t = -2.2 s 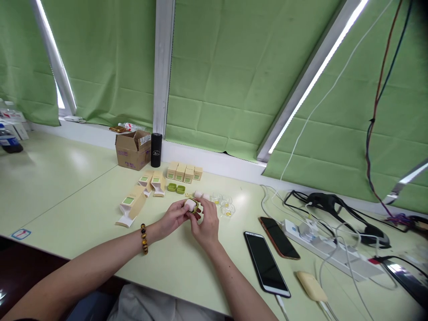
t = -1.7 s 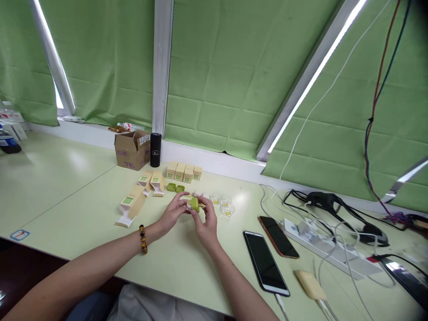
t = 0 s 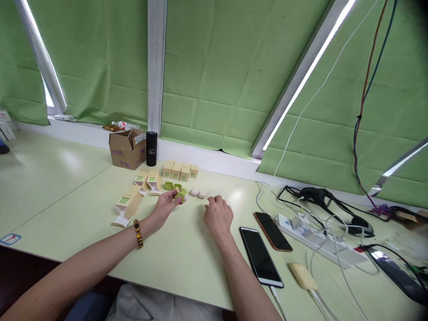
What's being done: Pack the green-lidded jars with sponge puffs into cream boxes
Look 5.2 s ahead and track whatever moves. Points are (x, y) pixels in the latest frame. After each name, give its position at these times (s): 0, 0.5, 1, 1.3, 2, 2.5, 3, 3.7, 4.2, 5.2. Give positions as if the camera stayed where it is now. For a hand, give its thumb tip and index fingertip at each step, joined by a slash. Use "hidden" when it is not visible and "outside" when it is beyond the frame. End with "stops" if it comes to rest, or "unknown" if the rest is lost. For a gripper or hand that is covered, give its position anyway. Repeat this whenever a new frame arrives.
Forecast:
green lid with sponge puff: (181, 194) (178, 193) (175, 191) (175, 191) (176, 192) (176, 192) (177, 193) (183, 195) (186, 198) (191, 201)
clear plastic jar: (210, 209) (198, 209) (191, 207) (193, 205) (196, 199) (196, 198) (201, 202) (193, 205) stops
left hand: (183, 197)/(184, 193) (180, 193)/(180, 192) (175, 189)/(176, 191) (175, 189)/(176, 192) (176, 190)/(177, 192) (176, 190)/(178, 192) (177, 190)/(179, 192) (181, 197)/(183, 189) (184, 201)/(186, 190) (188, 208)/(187, 194)
right hand: (209, 206)/(207, 202) (199, 212)/(195, 211) (187, 212)/(194, 210) (188, 211)/(192, 210) (200, 200)/(194, 202) (200, 201)/(200, 201) (195, 205)/(203, 195) (187, 210)/(194, 196) (183, 210)/(192, 199) (187, 208)/(196, 198)

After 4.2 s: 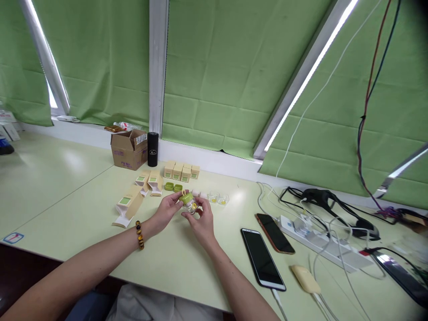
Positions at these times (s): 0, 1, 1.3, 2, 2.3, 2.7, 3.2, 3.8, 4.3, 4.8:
left hand: (185, 202)/(187, 191) (189, 208)/(188, 194) (190, 208)/(188, 197) (186, 202)/(187, 196) (189, 204)/(188, 195) (185, 200)/(185, 195) (187, 203)/(185, 194) (183, 197)/(185, 194) (188, 206)/(186, 191) (185, 210)/(184, 202)
right hand: (184, 211)/(193, 200) (188, 209)/(197, 199) (187, 210)/(197, 198) (188, 209)/(194, 196) (187, 209)/(195, 195) (192, 207)/(197, 194) (195, 206)/(200, 194) (196, 205)/(193, 197) (198, 202)/(195, 200) (188, 214)/(190, 201)

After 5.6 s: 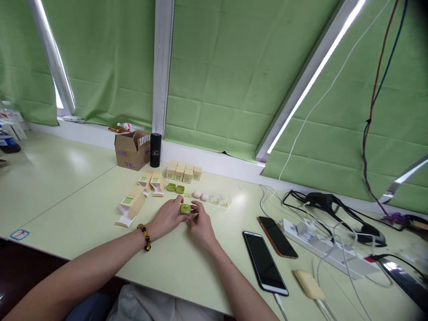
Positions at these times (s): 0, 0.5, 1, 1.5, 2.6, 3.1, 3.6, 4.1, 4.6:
cream paper box: (133, 203) (133, 203) (137, 197) (172, 182) (193, 195) (191, 199) (195, 193) (190, 216) (189, 219)
left hand: (188, 217)/(184, 206) (171, 188)/(167, 178) (138, 204)/(132, 191) (168, 194)/(163, 182) (187, 207)/(193, 196) (188, 205)/(191, 195) (184, 203)/(185, 193) (181, 212)/(185, 214) (179, 214)/(184, 223)
right hand: (190, 221)/(191, 203) (196, 221)/(194, 204) (197, 219)/(196, 203) (202, 208)/(201, 198) (197, 210)/(196, 197) (197, 209)/(197, 196) (196, 210)/(199, 204) (199, 219)/(203, 215) (198, 216)/(201, 211)

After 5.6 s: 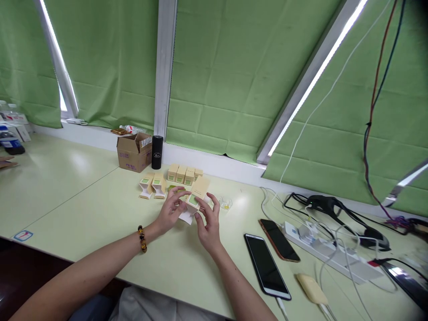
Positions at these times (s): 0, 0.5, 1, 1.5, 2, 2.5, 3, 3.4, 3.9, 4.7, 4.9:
cream paper box: (196, 195) (195, 198) (196, 198) (194, 197) (193, 196) (194, 196) (194, 195) (193, 195) (188, 188) (179, 191) (181, 198)
left hand: (186, 202)/(191, 195) (191, 208)/(192, 200) (190, 210)/(194, 196) (191, 210)/(191, 196) (189, 206)/(189, 197) (190, 209)/(190, 198) (190, 207)/(190, 199) (189, 207)/(190, 199) (183, 198)/(185, 189) (180, 200)/(174, 189) (181, 206)/(178, 194)
right hand: (198, 212)/(196, 199) (197, 210)/(196, 200) (200, 207)/(199, 198) (199, 210)/(197, 197) (196, 213)/(194, 198) (195, 212)/(196, 199) (196, 210)/(195, 199) (196, 210)/(194, 199) (188, 223)/(190, 201) (190, 218)/(192, 201) (193, 218)/(193, 202)

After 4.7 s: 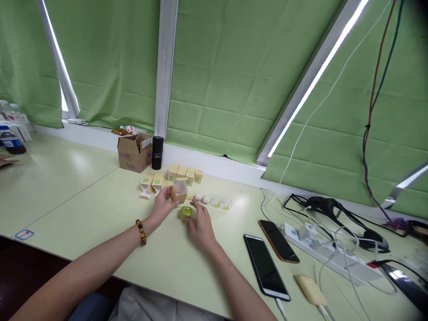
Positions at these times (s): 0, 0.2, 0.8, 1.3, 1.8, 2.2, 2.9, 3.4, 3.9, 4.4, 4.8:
green lid with sponge puff: (187, 211) (191, 211) (199, 210) (206, 199) (198, 206) (194, 210) (190, 214) (190, 216) (190, 216) (190, 216) hidden
clear plastic jar: (186, 217) (190, 216) (197, 215) (202, 199) (193, 207) (191, 213) hidden hidden hidden hidden hidden
cream paper box: (179, 192) (181, 199) (186, 209) (187, 211) (188, 217) stops
left hand: (180, 200)/(174, 189) (181, 206)/(178, 194) (185, 204)/(184, 194) (186, 204)/(189, 197) (185, 207)/(190, 199) (181, 209)/(190, 199) (182, 208)/(191, 200) (182, 209)/(191, 200) (183, 206)/(190, 200) (188, 208)/(189, 201) (187, 210)/(188, 200)
right hand: (190, 218)/(192, 201) (193, 218)/(193, 203) (200, 216)/(200, 204) (206, 206)/(211, 196) (198, 213)/(202, 200) (195, 217)/(195, 209) (197, 212)/(194, 212) (196, 212)/(194, 213) (204, 207)/(201, 203) (198, 210)/(202, 201) (196, 211)/(201, 201)

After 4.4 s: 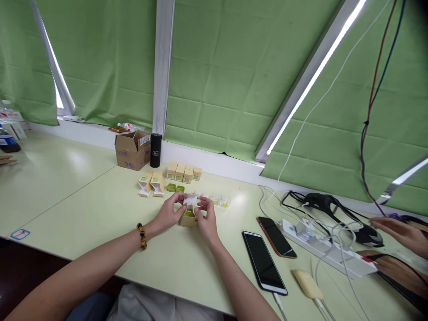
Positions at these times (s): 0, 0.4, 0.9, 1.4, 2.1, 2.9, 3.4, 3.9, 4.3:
left hand: (186, 206)/(188, 199) (186, 208)/(186, 198) (185, 209)/(187, 207) (184, 208)/(185, 208) (181, 212)/(184, 213) (184, 211)/(183, 216) (175, 205)/(182, 205) (178, 206)/(181, 210) (178, 205)/(182, 207)
right hand: (197, 208)/(200, 199) (195, 208)/(199, 199) (199, 211)/(196, 204) (196, 211)/(194, 212) (195, 214)/(193, 215) (194, 221)/(192, 219) (204, 212)/(204, 204) (201, 213)/(200, 204) (202, 216)/(199, 204)

